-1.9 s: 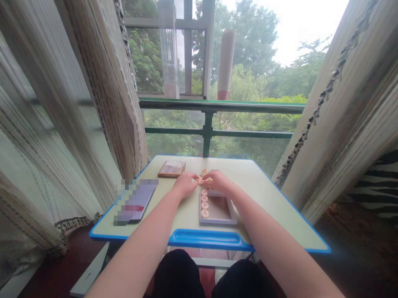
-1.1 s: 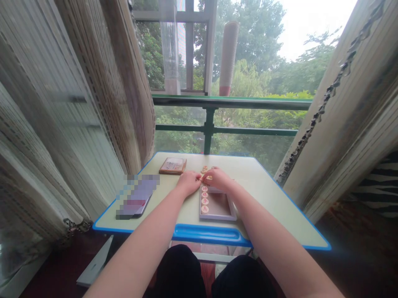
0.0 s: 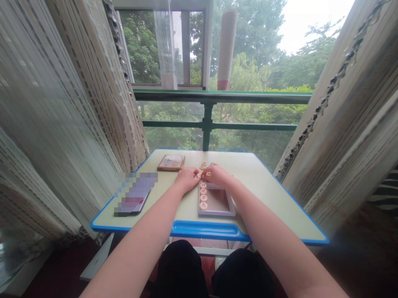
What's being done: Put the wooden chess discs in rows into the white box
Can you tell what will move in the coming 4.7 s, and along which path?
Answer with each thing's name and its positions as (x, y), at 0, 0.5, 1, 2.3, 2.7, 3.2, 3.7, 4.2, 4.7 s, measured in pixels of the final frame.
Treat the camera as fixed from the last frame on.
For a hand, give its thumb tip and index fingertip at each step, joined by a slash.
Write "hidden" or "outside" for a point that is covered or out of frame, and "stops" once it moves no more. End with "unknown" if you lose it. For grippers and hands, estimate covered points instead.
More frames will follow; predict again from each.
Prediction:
round wooden chess disc: (201, 173) (200, 171) (201, 170) (206, 174) (208, 179) (210, 184) (209, 186) stops
left hand: (201, 175)/(199, 176) (201, 172)/(199, 172) (201, 173)/(201, 170) (206, 176)/(206, 173) (207, 181)/(207, 177) (209, 185)/(209, 182) (204, 184)/(210, 185) stops
right hand: (204, 177)/(202, 176) (204, 175)/(201, 172) (203, 172)/(201, 170) (208, 176)/(206, 175) (210, 181)/(208, 179) (211, 186)/(210, 183) (210, 190)/(210, 186) stops

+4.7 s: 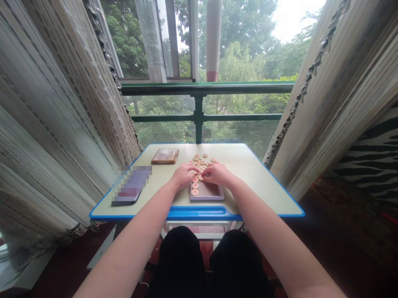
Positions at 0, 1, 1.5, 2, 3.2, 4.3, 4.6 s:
left hand: (193, 172)/(199, 173) (189, 171)/(197, 171) (187, 168)/(193, 164) (184, 157)/(188, 156) (186, 161)/(190, 158) stops
right hand: (201, 179)/(201, 178) (202, 178)/(202, 178) (202, 176)/(202, 172) (201, 167)/(198, 165) (194, 163)/(192, 161) stops

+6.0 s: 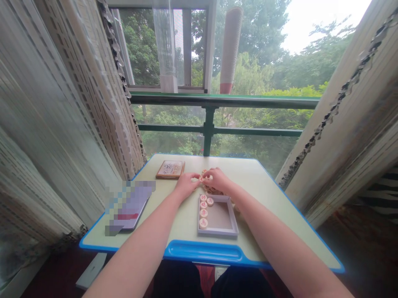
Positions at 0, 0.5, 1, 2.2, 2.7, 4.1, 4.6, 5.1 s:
round wooden chess disc: (201, 178) (204, 178) (208, 182) (208, 184) (207, 185) (209, 183) (210, 187) (211, 192)
left hand: (201, 180)/(201, 177) (203, 181)/(205, 178) (207, 185)/(208, 181) (206, 186)/(207, 183) (205, 186)/(207, 184) (208, 185)/(208, 183) (208, 190)/(208, 186) (209, 195)/(208, 191)
right hand: (202, 180)/(203, 178) (205, 181)/(206, 180) (209, 184)/(209, 182) (207, 186)/(210, 184) (207, 187)/(209, 185) (211, 185)/(212, 183) (211, 190)/(212, 186) (211, 197)/(213, 192)

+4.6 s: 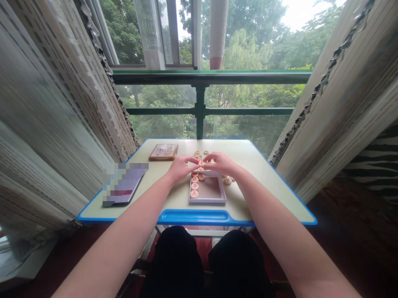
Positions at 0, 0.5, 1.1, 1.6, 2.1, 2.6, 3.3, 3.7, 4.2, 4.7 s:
round wooden chess disc: (201, 163) (202, 168) (201, 169) (201, 174) stops
left hand: (199, 166)/(200, 163) (200, 170)/(200, 167) (201, 171)/(201, 168) (195, 168)/(200, 166) (194, 169)/(198, 169) (197, 172)/(199, 172) (197, 171)/(199, 172) (196, 168)/(198, 169) (194, 167)/(198, 169) (191, 165)/(196, 165)
right hand: (202, 166)/(203, 163) (202, 172)/(204, 169) (202, 172)/(203, 168) (202, 179)/(202, 173) (202, 179)/(202, 173) (202, 180)/(202, 175) (203, 181)/(203, 174) (203, 180)/(202, 173) (202, 179)/(203, 174) (204, 171)/(205, 168)

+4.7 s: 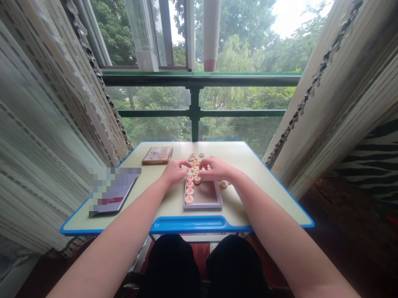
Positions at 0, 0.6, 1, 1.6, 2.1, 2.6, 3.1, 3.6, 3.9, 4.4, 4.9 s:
round wooden chess disc: hidden hidden hidden hidden (194, 155) (194, 155) (194, 155) (195, 151) (198, 151) (207, 159) (208, 159)
left hand: (186, 168)/(192, 168) (186, 165)/(191, 160) (184, 158)/(187, 156) (188, 155)/(192, 153) (188, 156)/(193, 155) (188, 156)/(193, 155) (188, 157)/(193, 155) (192, 153)/(194, 152) (196, 153)/(196, 152) (206, 160)/(207, 160) (207, 160)/(206, 160)
right hand: (199, 174)/(200, 171) (204, 164)/(202, 164) (201, 158)/(198, 158) (195, 154)/(195, 151) (196, 155)/(196, 155) (195, 155)/(195, 155) (195, 155)/(195, 155) (196, 151)/(196, 151) (199, 151)/(197, 152) (207, 160)/(207, 161) (208, 162)/(207, 158)

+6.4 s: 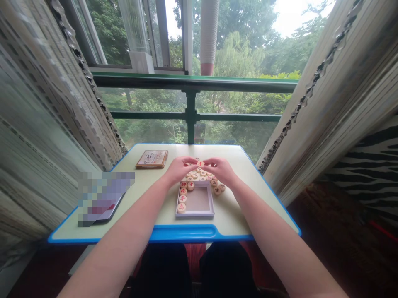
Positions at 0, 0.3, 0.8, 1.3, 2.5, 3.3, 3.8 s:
round wooden chess disc: (201, 164) (198, 167) (195, 171) (196, 171) (197, 170) (196, 169) (202, 176)
left hand: (200, 166)/(199, 163) (197, 169)/(196, 166) (195, 173)/(194, 170) (195, 173)/(195, 170) (197, 173)/(195, 169) (198, 173)/(195, 169) (200, 180)/(200, 175)
right hand: (201, 167)/(202, 164) (199, 171)/(200, 168) (196, 175)/(199, 172) (196, 174)/(200, 172) (197, 173)/(200, 171) (197, 173)/(197, 169) (201, 181)/(203, 177)

